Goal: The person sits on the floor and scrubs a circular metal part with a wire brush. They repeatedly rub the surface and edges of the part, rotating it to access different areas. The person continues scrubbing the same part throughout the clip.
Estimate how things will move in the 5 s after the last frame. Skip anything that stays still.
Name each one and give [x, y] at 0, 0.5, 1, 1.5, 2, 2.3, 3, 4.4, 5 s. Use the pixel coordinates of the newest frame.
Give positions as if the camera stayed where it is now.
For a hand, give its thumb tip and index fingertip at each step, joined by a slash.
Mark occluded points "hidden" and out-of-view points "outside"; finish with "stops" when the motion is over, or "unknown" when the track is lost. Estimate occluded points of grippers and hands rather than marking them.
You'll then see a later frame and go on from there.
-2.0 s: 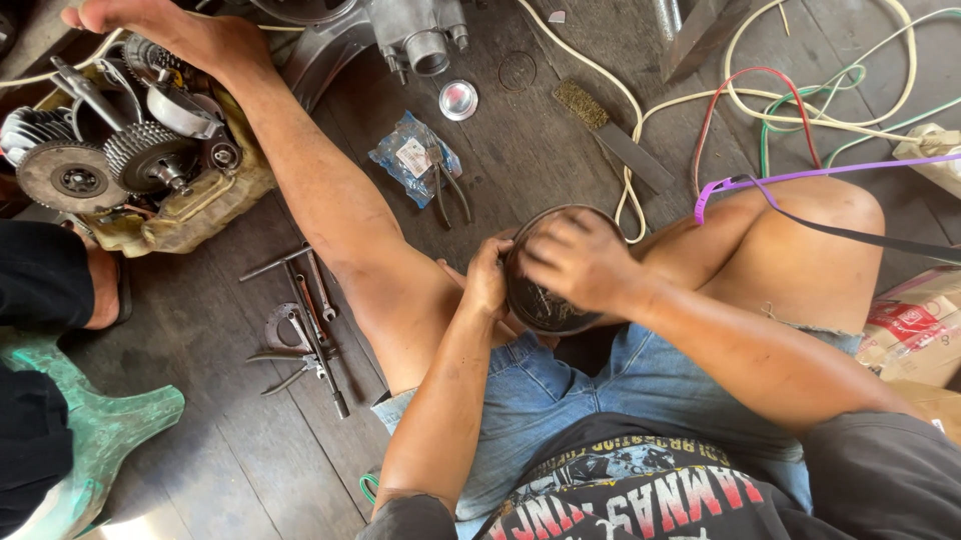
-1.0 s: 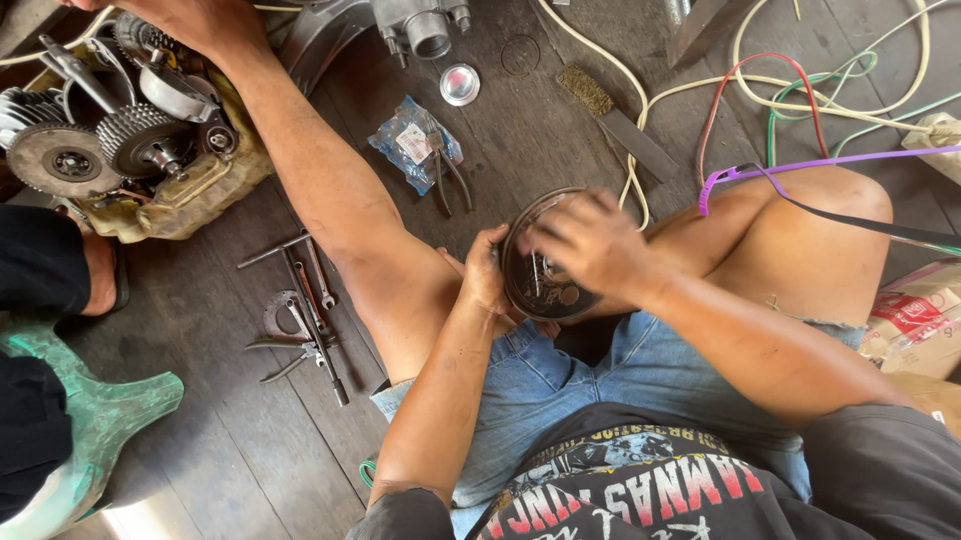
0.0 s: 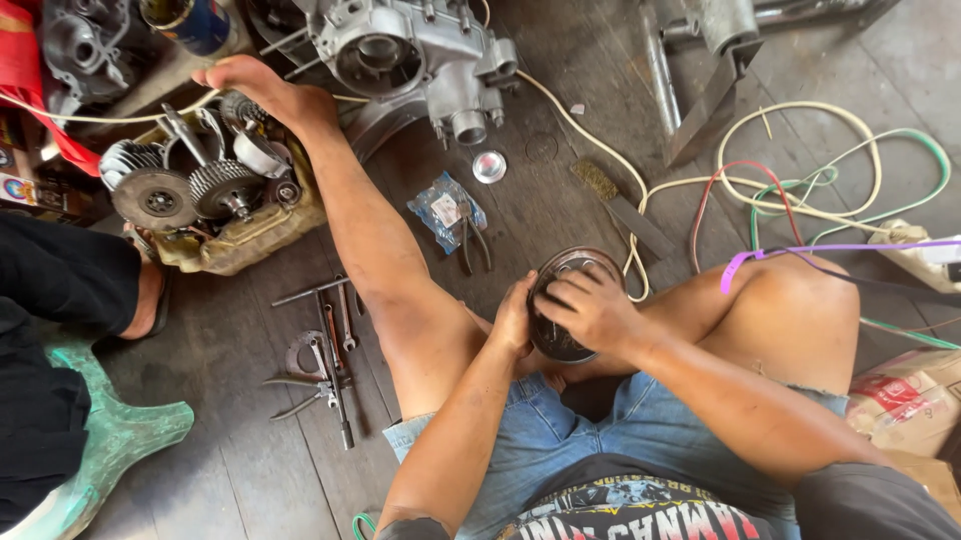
round metal plate with holes: [574, 306] [581, 323] [569, 308] [571, 326] [573, 315] [580, 308] [583, 298] [562, 292] [581, 318]
reddish-brown sandpaper strip: [571, 267] [567, 275] [578, 260] [552, 288] [564, 284] hidden hidden [591, 254] [598, 250]
left hand: [545, 262]/[553, 270] [552, 284]/[567, 288] [526, 282]/[540, 283] [535, 280]/[540, 281] [538, 278]/[541, 281] [541, 278]/[559, 283] [544, 277]/[561, 285] [521, 271]/[522, 268] [546, 285]/[548, 283]
right hand: [553, 300]/[541, 297] [576, 275]/[564, 275] [588, 259]/[583, 258] [567, 283]/[560, 285] [574, 280]/[570, 287] [558, 297]/[547, 291] [563, 287]/[558, 289] [600, 255]/[602, 256] [541, 321]/[538, 323]

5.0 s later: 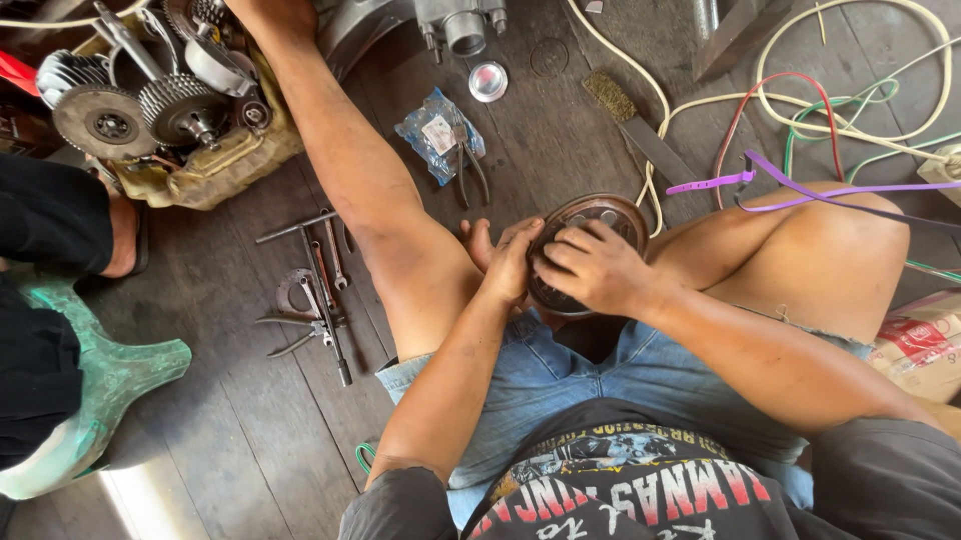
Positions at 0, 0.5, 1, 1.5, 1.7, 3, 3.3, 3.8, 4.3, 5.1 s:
round metal plate with holes: [587, 255] [563, 221] [577, 253] [575, 242] [568, 276] [579, 257] [586, 253] [555, 225] [557, 229] [567, 225]
reddish-brown sandpaper strip: [610, 179] [616, 176] [570, 207] hidden hidden [557, 218] [588, 240] [549, 220] [552, 223] [566, 221]
left hand: [551, 218]/[552, 217] [493, 211]/[499, 203] [551, 205]/[545, 208] [523, 209]/[521, 209] [542, 219]/[539, 223] [535, 202]/[506, 210] [550, 223]/[543, 209] [507, 209]/[509, 196] [512, 210]/[514, 200] [535, 202]/[533, 196]
right hand: [544, 260]/[541, 262] [612, 187]/[621, 180] [575, 209]/[579, 212] [592, 197]/[598, 200] [544, 259]/[553, 257] [555, 226]/[567, 224] [607, 220]/[603, 209] [657, 535]/[622, 537] outside unknown

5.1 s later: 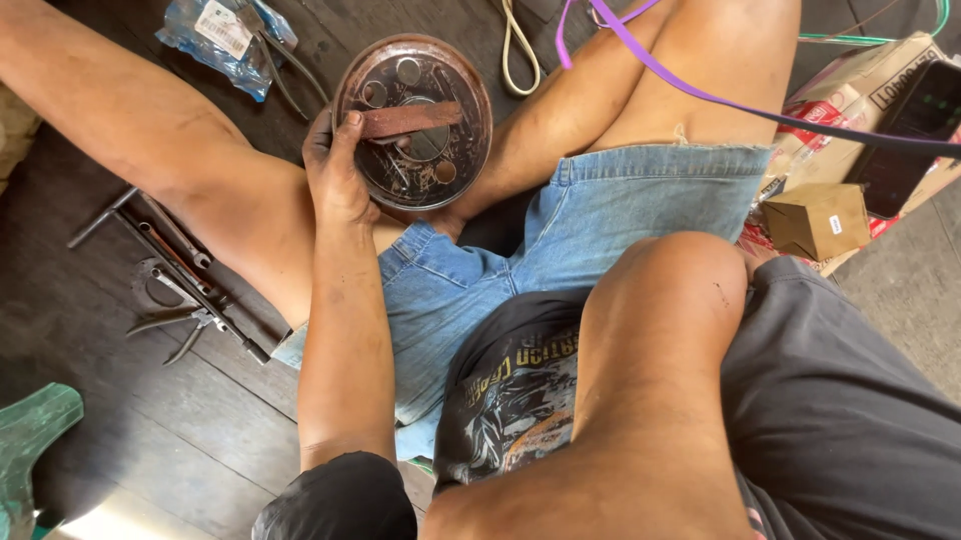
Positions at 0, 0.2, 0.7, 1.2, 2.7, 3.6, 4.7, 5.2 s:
round metal plate with holes: [413, 123] [404, 123] [393, 148] [417, 126] [474, 171] [437, 138] [457, 157] [421, 131]
reddish-brown sandpaper strip: [410, 118] [401, 118] [391, 142] [393, 121] hidden [437, 68] [379, 162] [463, 64]
left hand: [359, 107]/[356, 98] [350, 107]/[348, 97] [337, 131]/[343, 113] [359, 119]/[364, 117] [375, 145]/[375, 144] [365, 129]/[382, 133] [373, 122]/[358, 136] [345, 131]/[367, 138]

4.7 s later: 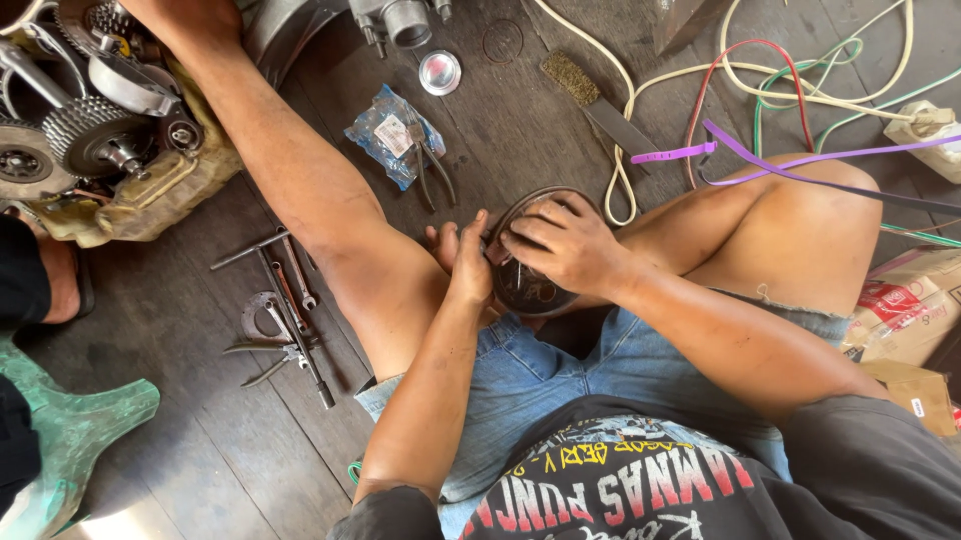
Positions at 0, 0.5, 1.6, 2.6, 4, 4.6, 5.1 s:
round metal plate with holes: [542, 252] [524, 228] [540, 242] [536, 244] [529, 229] [547, 255] [550, 256]
reddish-brown sandpaper strip: [500, 249] [574, 185] [502, 232] hidden [546, 177] hidden hidden
left hand: [483, 212]/[461, 218] [464, 216]/[478, 224] [482, 205]/[496, 221] [490, 200]/[495, 208] [459, 215]/[470, 215] [497, 228]/[469, 220] [488, 224]/[459, 215]
right hand: [510, 239]/[511, 243] [577, 194]/[585, 189] [518, 236]/[519, 230] [508, 250]/[510, 250] [557, 183]/[563, 183] [514, 255]/[507, 258] [533, 226]/[527, 228]

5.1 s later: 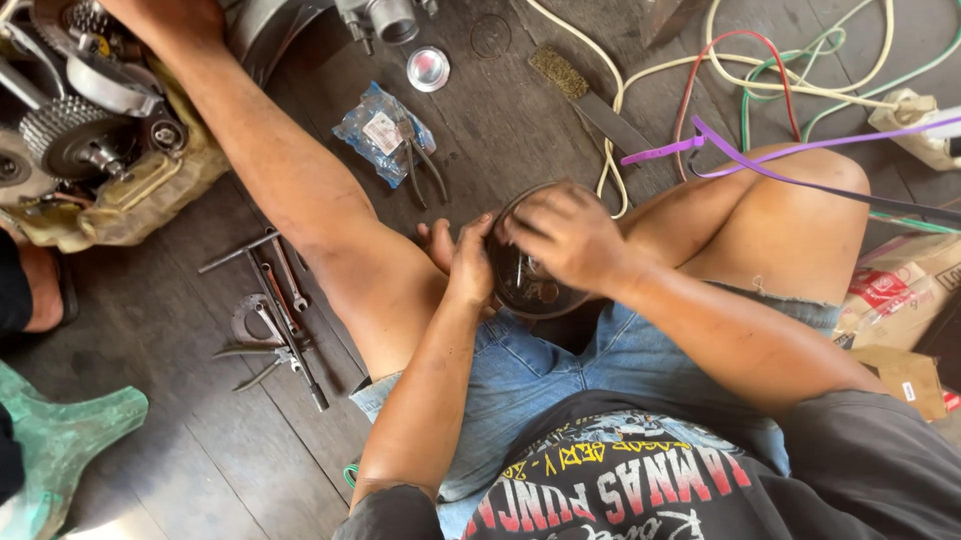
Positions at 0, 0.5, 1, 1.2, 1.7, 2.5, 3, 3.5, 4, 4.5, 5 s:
round metal plate with holes: [544, 252] [504, 213] [537, 247] [536, 249] [540, 261] [541, 263] [533, 248] [528, 236] [526, 240] [512, 229] [514, 224]
reddish-brown sandpaper strip: hidden [565, 196] hidden hidden hidden hidden [504, 213] [518, 203] [514, 212] [536, 186] [544, 169]
left hand: [481, 220]/[452, 212] [442, 213]/[465, 204] [501, 212]/[492, 210] [466, 220]/[460, 218] [475, 204]/[451, 215] [483, 205]/[482, 213] [479, 211]/[472, 223] [471, 214]/[475, 205] [472, 216]/[441, 212] [457, 213]/[446, 208] [454, 212]/[452, 205]
right hand: [525, 220]/[519, 222] [569, 203]/[574, 197] [500, 262]/[499, 263] [508, 234]/[503, 235] [523, 220]/[518, 222] [523, 228]/[522, 230] [517, 223]/[512, 215] [546, 194]/[533, 194] [527, 209]/[521, 214] [546, 193]/[542, 194] [553, 184]/[549, 181]

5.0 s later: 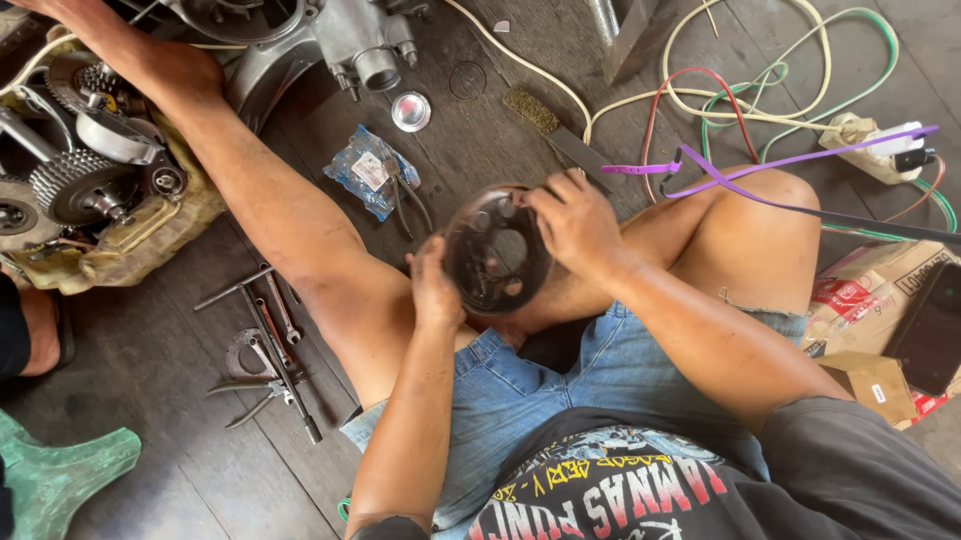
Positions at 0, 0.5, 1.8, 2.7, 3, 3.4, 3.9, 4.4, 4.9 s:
round metal plate with holes: [500, 251] [526, 264] [556, 265] [541, 257] [497, 222] [518, 219] [515, 191] [494, 184] [495, 203]
reddish-brown sandpaper strip: [521, 198] [504, 240] [554, 229] [572, 201] [577, 194] [591, 161] [570, 163] [590, 163] [578, 171]
left hand: [441, 242]/[440, 236] [456, 245]/[450, 243] [491, 228]/[509, 237] [491, 231]/[502, 224] [443, 224]/[449, 213] [445, 240]/[454, 211] [473, 232]/[498, 207] [479, 215]/[496, 214] [447, 223]/[463, 213]
right hand: [531, 211]/[527, 208] [521, 230]/[513, 234] [564, 235]/[558, 232] [531, 216]/[528, 219] [577, 202]/[580, 198] [590, 174]/[593, 168] [578, 170]/[577, 165] [594, 166]/[600, 160] [581, 177]/[586, 170]

